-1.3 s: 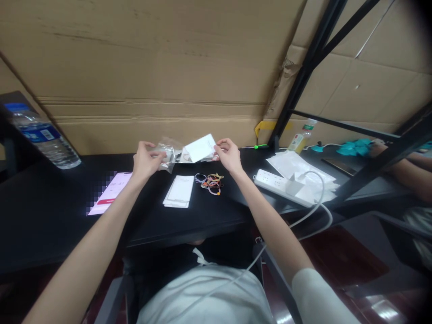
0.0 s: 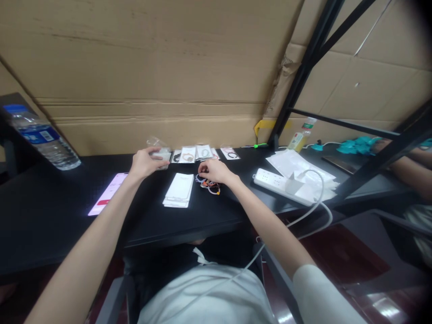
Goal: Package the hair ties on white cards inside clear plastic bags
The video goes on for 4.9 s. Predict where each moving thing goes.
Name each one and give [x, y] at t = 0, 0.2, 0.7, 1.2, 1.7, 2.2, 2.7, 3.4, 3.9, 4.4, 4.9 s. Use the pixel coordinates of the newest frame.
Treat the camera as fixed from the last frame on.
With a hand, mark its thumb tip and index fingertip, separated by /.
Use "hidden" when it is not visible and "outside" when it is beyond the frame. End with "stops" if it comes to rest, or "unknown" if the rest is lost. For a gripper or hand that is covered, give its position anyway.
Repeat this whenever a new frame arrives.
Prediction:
clear plastic bag: [188, 155] [188, 155] [188, 155] [188, 155] [188, 155] [188, 155] [188, 155] [185, 153] [177, 149] [185, 163] [179, 154]
white card with beige hair tie: [188, 155] [188, 155] [188, 155] [188, 155] [188, 155] [188, 155] [188, 155] [185, 154] [176, 150] [184, 164] [179, 154]
pale lavender hair tie: [200, 178] [201, 176] [210, 180] hidden hidden hidden hidden hidden hidden hidden hidden
left hand: [170, 163]/[160, 150] [165, 159]/[159, 152] [161, 163]/[156, 154] [166, 165]/[157, 158] [161, 170]/[164, 167] [158, 162]/[159, 164] [158, 171]/[159, 164] [172, 165]/[170, 163] [172, 145]/[182, 151] [186, 169]/[189, 161] [182, 165]/[179, 142]
right hand: [201, 175]/[199, 174] [204, 171]/[202, 172] [210, 174]/[207, 176] [196, 166]/[193, 165] [192, 162]/[188, 162] [190, 165]/[186, 163] [193, 164]/[189, 161] [194, 157]/[191, 157] [183, 161]/[179, 157] [199, 152]/[195, 151] [193, 159]/[193, 161]

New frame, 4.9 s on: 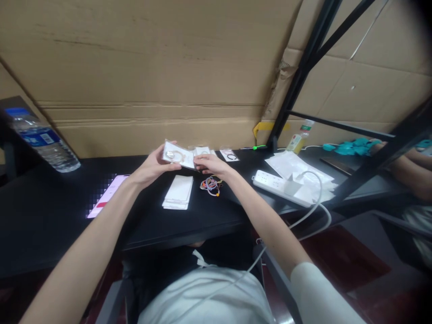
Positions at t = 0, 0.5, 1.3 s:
clear plastic bag: [179, 156] [170, 151] [162, 149]
white card with beige hair tie: [178, 156] [172, 152] [198, 156]
left hand: [182, 167]/[179, 144] [176, 157]/[176, 140] [168, 152]/[157, 139]
right hand: [192, 161]/[193, 163] [192, 156]/[190, 161] [207, 152]/[207, 159]

